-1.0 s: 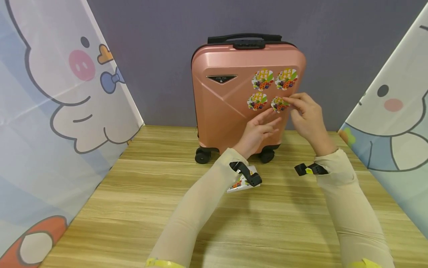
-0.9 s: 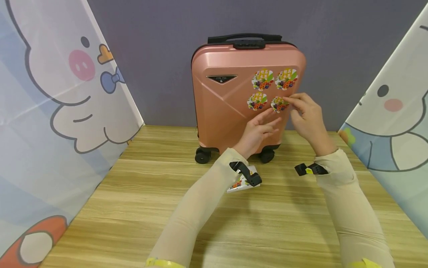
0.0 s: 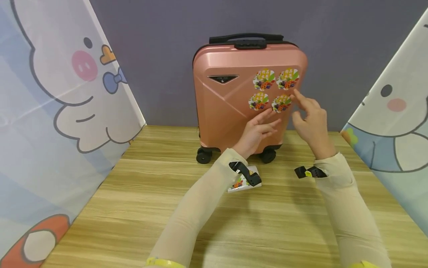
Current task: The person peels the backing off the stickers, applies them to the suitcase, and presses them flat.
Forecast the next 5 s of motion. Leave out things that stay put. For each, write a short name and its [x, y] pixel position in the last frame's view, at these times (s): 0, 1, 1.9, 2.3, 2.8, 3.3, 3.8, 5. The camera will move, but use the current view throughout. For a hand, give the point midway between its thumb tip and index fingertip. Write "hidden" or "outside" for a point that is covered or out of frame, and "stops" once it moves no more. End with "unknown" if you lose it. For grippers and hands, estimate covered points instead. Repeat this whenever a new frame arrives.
left hand: [276, 115] [274, 115] [266, 126] [263, 133] [255, 144] [247, 154] [234, 161] [231, 176]
right hand: [301, 97] [292, 90] [285, 100] [281, 109] [270, 131] [263, 147] [257, 161] [247, 176]

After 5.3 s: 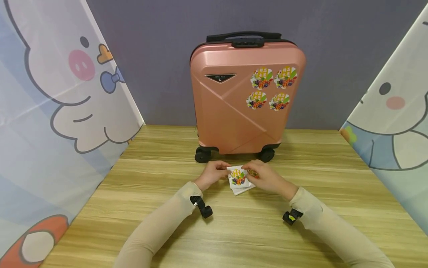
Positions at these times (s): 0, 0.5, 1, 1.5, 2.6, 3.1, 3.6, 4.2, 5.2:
round colorful fruit sticker: [238, 176] [245, 171] [245, 170] [243, 172] [246, 174] stops
left hand: [232, 172] [238, 167] [240, 165] [239, 167] [241, 169] [240, 171] [239, 172] [235, 172] [234, 175]
right hand: [244, 175] [243, 171] [243, 169] [243, 172] [247, 170] [246, 173] [249, 173] [250, 173] [252, 168]

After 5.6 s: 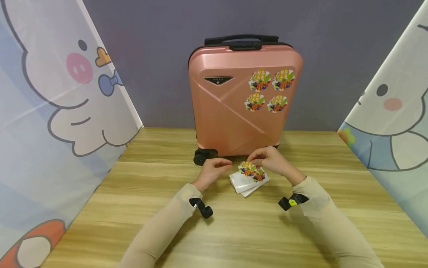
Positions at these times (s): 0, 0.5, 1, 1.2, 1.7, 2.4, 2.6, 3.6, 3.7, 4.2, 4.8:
round colorful fruit sticker: [247, 169] [244, 164] [236, 155] [233, 151] [228, 138] [220, 127] [218, 124] [208, 116] stops
left hand: [232, 167] [236, 168] [229, 159] [226, 154] [220, 141] [212, 131] [210, 129] [201, 124] [202, 124] [200, 123] [196, 122]
right hand: [252, 163] [248, 159] [241, 147] [238, 144] [235, 131] [228, 119] [225, 117] [214, 113] [213, 113] [215, 112] [222, 107]

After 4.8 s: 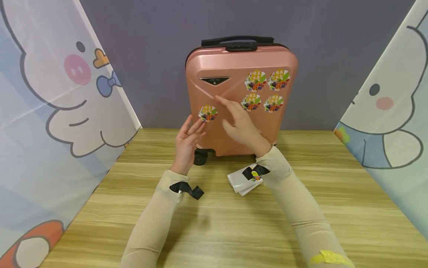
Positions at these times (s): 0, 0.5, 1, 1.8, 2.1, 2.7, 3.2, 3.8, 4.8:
left hand: [193, 122] [195, 123] [186, 123] [188, 126] [188, 126] [189, 131] [199, 141] [219, 152] [246, 171]
right hand: [219, 107] [218, 110] [220, 108] [204, 110] [200, 120] [206, 128] [222, 140] [239, 153] [259, 167]

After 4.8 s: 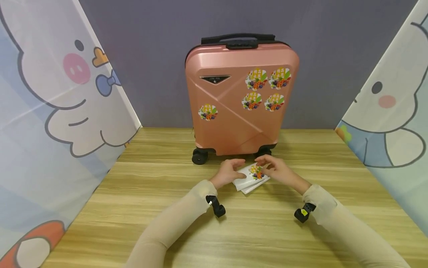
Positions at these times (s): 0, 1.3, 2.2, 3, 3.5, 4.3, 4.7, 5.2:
round colorful fruit sticker: [257, 172] [254, 172] [253, 169] [254, 171] [258, 168] [253, 167] [251, 165] [248, 164]
white sticker backing sheet: [251, 179] [250, 184] [252, 182] [250, 184] [246, 185] [242, 183] [247, 190] [247, 190]
left hand: [247, 170] [245, 170] [242, 168] [239, 167] [235, 169] [241, 167] stops
right hand: [259, 167] [255, 169] [255, 165] [258, 165] [261, 163] [257, 161] [256, 159] [253, 157]

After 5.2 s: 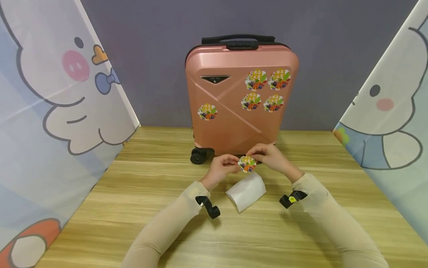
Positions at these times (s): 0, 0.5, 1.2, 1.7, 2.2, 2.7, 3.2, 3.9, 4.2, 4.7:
round colorful fruit sticker: [247, 164] [243, 160] [238, 152] [234, 145] [231, 140] [228, 134] [226, 128] [225, 123] stops
left hand: [241, 166] [236, 162] [230, 154] [226, 147] [223, 143] [219, 139] [219, 134] [219, 129] stops
right hand: [251, 157] [248, 154] [244, 143] [239, 136] [237, 130] [237, 123] [236, 120] stops

